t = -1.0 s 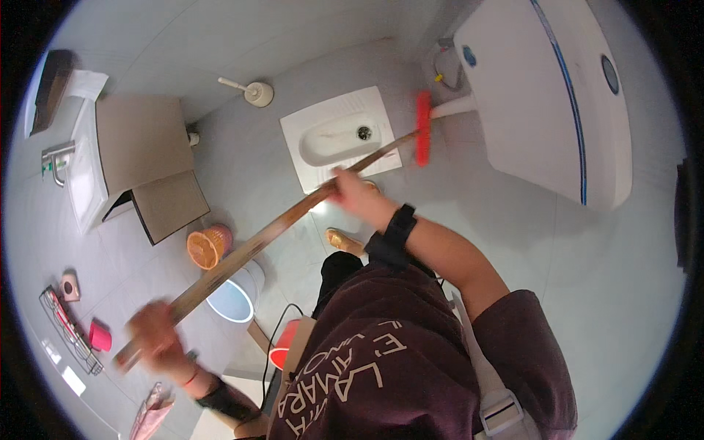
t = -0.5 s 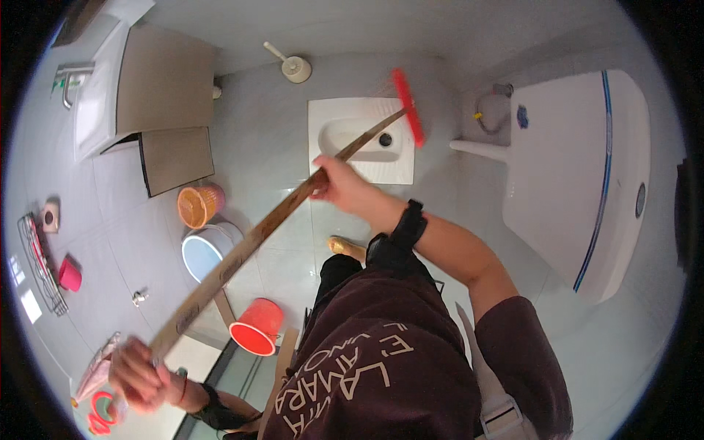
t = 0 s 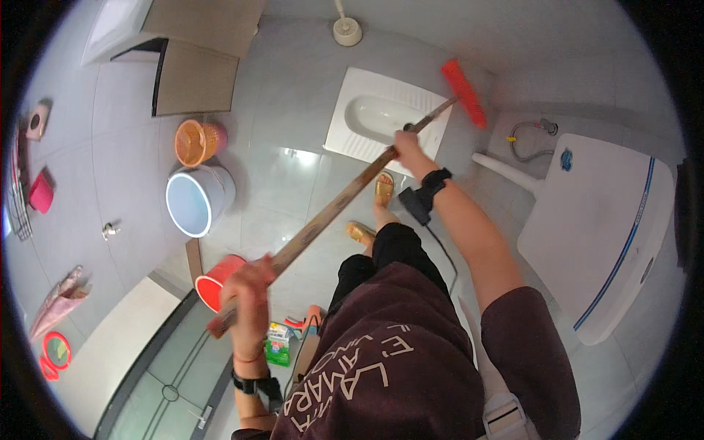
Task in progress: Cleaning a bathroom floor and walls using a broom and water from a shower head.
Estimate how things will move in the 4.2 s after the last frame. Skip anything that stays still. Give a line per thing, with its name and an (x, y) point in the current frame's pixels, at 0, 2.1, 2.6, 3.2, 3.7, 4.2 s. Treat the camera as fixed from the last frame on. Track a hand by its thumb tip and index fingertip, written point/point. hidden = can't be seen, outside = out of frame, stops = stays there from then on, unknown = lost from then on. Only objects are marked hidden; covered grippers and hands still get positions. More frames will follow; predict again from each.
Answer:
red broom with wooden handle: (365, 178) (422, 238) (261, 356) (255, 349) (267, 340) (259, 368)
left hand: (247, 284)/(254, 296) (442, 245)/(440, 234) (277, 310)/(264, 304) (265, 325)/(257, 323) (289, 289)/(284, 289) (267, 318)/(253, 320)

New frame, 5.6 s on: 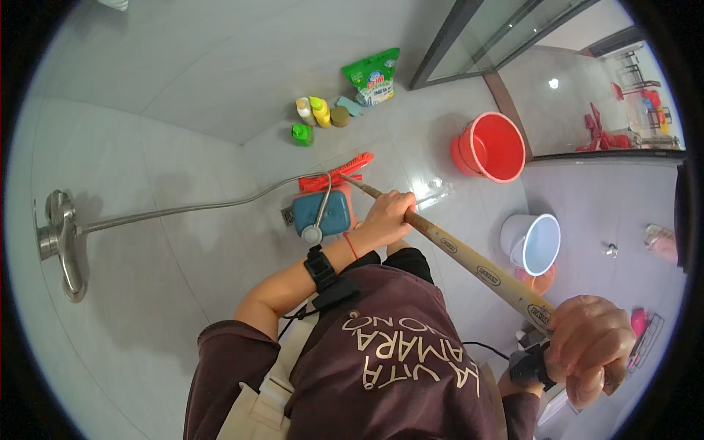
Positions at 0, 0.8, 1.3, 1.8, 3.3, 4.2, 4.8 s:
red broom with wooden handle: (418, 222) (499, 151) (524, 107) (500, 83) (556, 68) (512, 59) (512, 59)
chrome shower head with hose: (313, 231) (313, 231) (313, 231) (313, 231) (409, 102) (415, 52) (384, 92)
left hand: (409, 215)/(407, 208) (504, 156)/(501, 131) (250, 179)/(232, 180) (196, 226)/(188, 225) unknown

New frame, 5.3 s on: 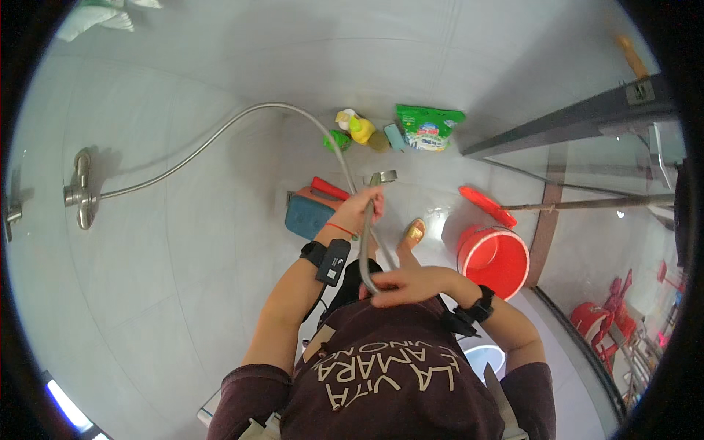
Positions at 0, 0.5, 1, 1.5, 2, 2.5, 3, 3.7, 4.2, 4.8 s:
chrome shower head with hose: (381, 179) (386, 143) (388, 144) (400, 124) (427, 115) (418, 103) (419, 102) (405, 103) (396, 107) (391, 116)
left hand: (371, 177)/(377, 190) (359, 220)/(354, 196) (65, 173)/(55, 171) (67, 166)/(51, 175) (82, 177)/(63, 199) (81, 183)/(59, 217) stops
right hand: (378, 302)/(366, 296) (363, 176)/(365, 173) (373, 183)/(377, 174) (378, 156)/(383, 152) (404, 136)/(411, 137) (405, 124)/(411, 123) (401, 125)/(407, 125) (386, 126)/(392, 128) (384, 132)/(390, 130) (383, 143)/(386, 139)

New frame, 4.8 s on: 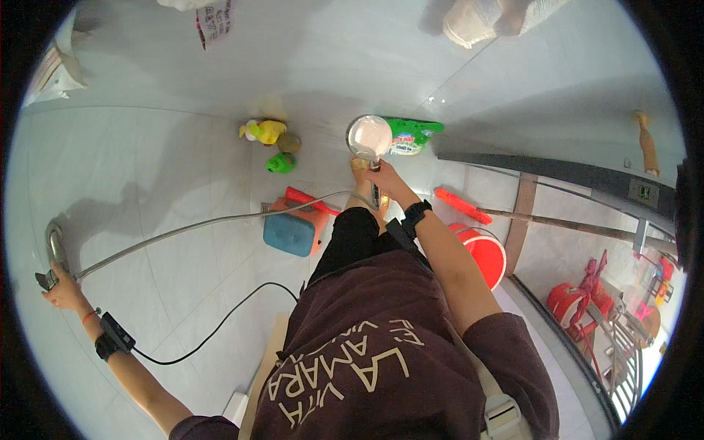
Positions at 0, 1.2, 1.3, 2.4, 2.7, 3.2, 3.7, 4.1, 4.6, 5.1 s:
red broom with wooden handle: (556, 222) (556, 222) (556, 222) (556, 222) (556, 222) (556, 222) (543, 238) (495, 242) (382, 255) (364, 292)
chrome shower head with hose: (370, 140) (410, 125) (408, 124) (336, 165) (320, 158) (315, 151) (318, 150) (287, 149) (255, 155) (279, 171)
left hand: (54, 258)/(44, 292) (53, 256)/(43, 288) (52, 256)/(43, 289) (322, 221)/(317, 215) (306, 218)/(302, 216) (308, 210)/(305, 207) (307, 206)/(303, 205) (283, 205)/(282, 198) (261, 212)/(262, 204) (272, 222)/(273, 214)
right hand: (363, 172)/(365, 164) (391, 156)/(394, 154) (389, 157)/(393, 154) (360, 203)/(371, 184) (521, 215)/(520, 214) (568, 234)/(563, 228) (560, 243)/(560, 243) (518, 256)/(523, 253) (398, 278)/(403, 269) (376, 335)/(381, 330)

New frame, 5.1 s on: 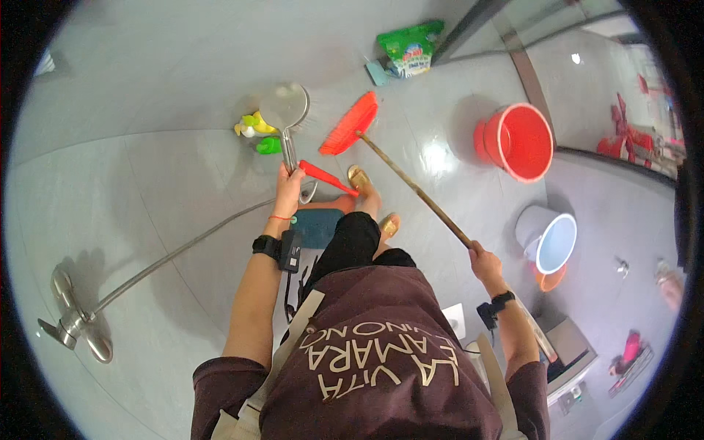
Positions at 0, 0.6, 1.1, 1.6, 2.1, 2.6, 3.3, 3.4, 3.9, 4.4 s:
red broom with wooden handle: (435, 209) (426, 208) (429, 219) (454, 315) (450, 356) (460, 261) (413, 207) (419, 219) (454, 283) (455, 257)
chrome shower head with hose: (284, 110) (301, 107) (305, 98) (391, 151) (383, 145) (274, 139) (278, 117) (288, 115) (335, 107) (306, 81)
left hand: (301, 167)/(298, 160) (314, 173)/(310, 164) (310, 165)/(305, 153) (353, 198)/(355, 186) (360, 199)/(362, 190) (306, 189)/(300, 179) (301, 177)/(296, 164) (308, 175)/(303, 162) (331, 171)/(329, 158) (311, 144)/(308, 132)
right hand: (472, 248)/(473, 241) (447, 236)/(450, 232) (448, 254)/(451, 254) (450, 369)/(450, 371) (446, 406)/(445, 408) (484, 315)/(485, 315) (433, 241)/(438, 241) (439, 256)/(443, 257) (460, 336)/(461, 339) (484, 314)/(484, 315)

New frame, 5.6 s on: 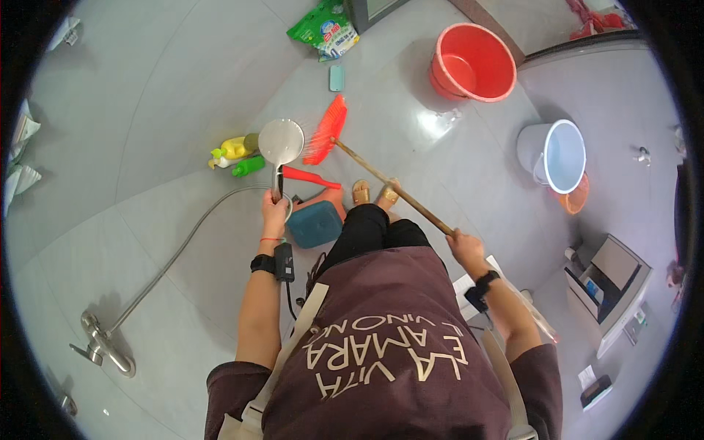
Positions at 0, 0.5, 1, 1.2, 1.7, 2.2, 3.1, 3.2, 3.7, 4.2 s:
red broom with wooden handle: (412, 202) (377, 192) (406, 217) (432, 231) (485, 310) (499, 284) (517, 41) (520, 27) (540, 13) (543, 21)
chrome shower head with hose: (280, 145) (246, 151) (261, 152) (284, 150) (333, 146) (269, 111) (228, 112) (226, 115) (245, 100) (253, 89)
left hand: (285, 197)/(282, 193) (272, 201)/(269, 193) (278, 205)/(274, 196) (297, 205)/(293, 195) (335, 204)/(333, 195) (299, 165)/(295, 155) (265, 142)/(259, 137) (267, 142)/(261, 139) (280, 134)/(274, 129) (288, 123)/(283, 119)
right hand: (448, 235)/(456, 234) (396, 210)/(406, 210) (438, 252)/(450, 256) (463, 272)/(472, 278) (489, 360)/(489, 366) (510, 347)/(512, 356) (578, 67)/(594, 74) (577, 50)/(592, 55) (563, 16)/(575, 20) (565, 28)/(578, 34)

